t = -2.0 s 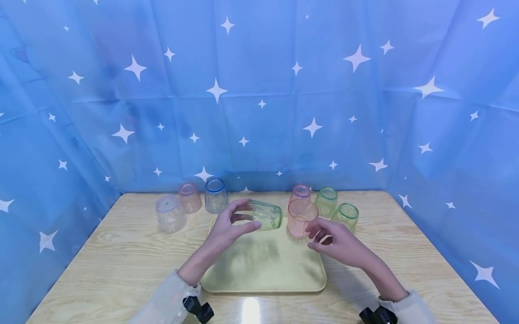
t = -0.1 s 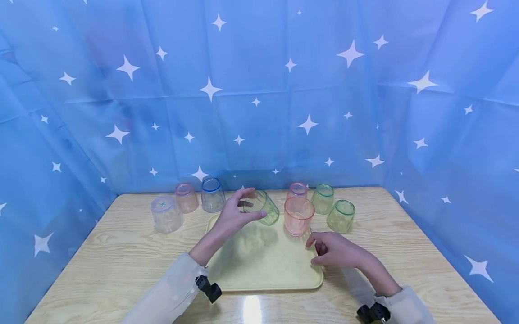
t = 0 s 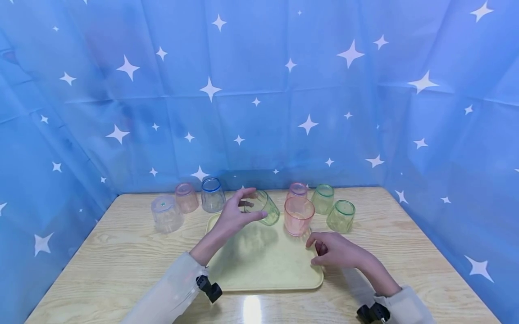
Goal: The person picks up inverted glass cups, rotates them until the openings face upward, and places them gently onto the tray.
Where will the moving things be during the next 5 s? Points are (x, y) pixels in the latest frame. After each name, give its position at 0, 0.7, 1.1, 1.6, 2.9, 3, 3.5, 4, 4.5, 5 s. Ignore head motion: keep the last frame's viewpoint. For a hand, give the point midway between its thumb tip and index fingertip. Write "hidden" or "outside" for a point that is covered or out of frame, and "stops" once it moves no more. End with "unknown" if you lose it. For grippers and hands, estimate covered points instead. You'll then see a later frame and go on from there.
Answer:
green glass cup: (264, 209) (264, 208) (264, 208) (265, 209) (270, 217) stops
left hand: (267, 201) (271, 200) (273, 201) (276, 203) (281, 210) (281, 210) (281, 210) (280, 207) (266, 204) (233, 204)

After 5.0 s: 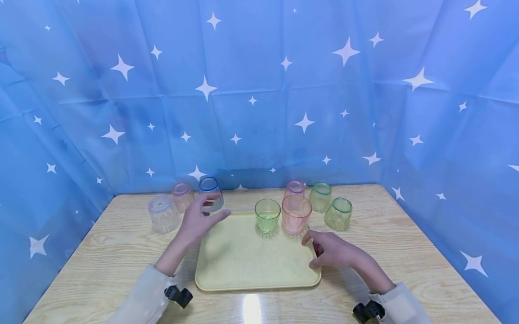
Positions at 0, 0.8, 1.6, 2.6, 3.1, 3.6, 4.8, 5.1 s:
clear glass cup: (164, 214) (164, 214) (165, 214) (163, 214) (166, 213) (168, 212) (184, 208) (192, 209)
left hand: (231, 203) (180, 199) (169, 199) (166, 199) (167, 196) (168, 193) (180, 197) (187, 199)

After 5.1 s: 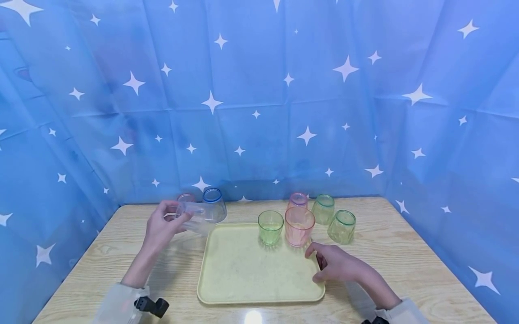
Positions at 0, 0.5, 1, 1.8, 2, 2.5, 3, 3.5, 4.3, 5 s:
clear glass cup: (196, 218) (207, 219) (218, 222) (235, 229) (237, 230) (241, 233) (244, 234) (250, 237) stops
left hand: (192, 208) (201, 213) (211, 216) (226, 224) (228, 224) (234, 228) (237, 229) (241, 231) stops
right hand: (316, 270) (317, 270) (316, 269) (319, 265) (317, 263) (301, 248) (289, 243) (280, 236) (268, 236) (269, 233)

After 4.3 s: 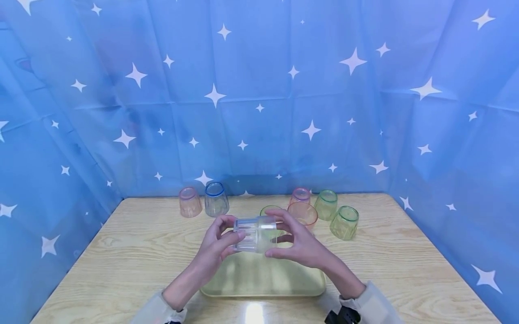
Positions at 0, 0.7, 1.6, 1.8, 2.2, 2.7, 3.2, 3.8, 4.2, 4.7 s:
clear glass cup: (255, 234) (256, 233) (256, 228) (256, 227) (255, 224) (253, 221) (251, 216) (250, 212) (249, 211) (246, 214)
left hand: (245, 228) (247, 228) (226, 234) (222, 236) (216, 246) (215, 257) stops
right hand: (271, 232) (272, 229) (272, 224) (271, 223) (268, 220) (264, 215) (258, 210) (253, 205) (251, 204) (246, 208)

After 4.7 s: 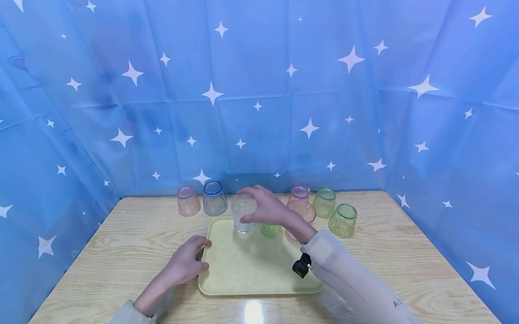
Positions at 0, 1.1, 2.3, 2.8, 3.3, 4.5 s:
right hand: (245, 207) (244, 213) (254, 210) (273, 205) (301, 198) (337, 201)

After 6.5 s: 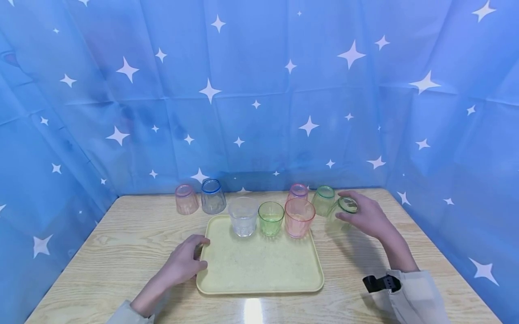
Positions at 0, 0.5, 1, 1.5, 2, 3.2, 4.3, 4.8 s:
green glass cup with teal base: (343, 214) (344, 209) (344, 207) (341, 205) (330, 205) (309, 210) (300, 214) (296, 215)
left hand: (213, 254) (213, 254) (213, 254) (213, 254) (212, 254) (212, 253) (216, 244) (227, 233)
right hand: (344, 204) (344, 200) (345, 197) (345, 195) (339, 198) (323, 205) (312, 207) (308, 208)

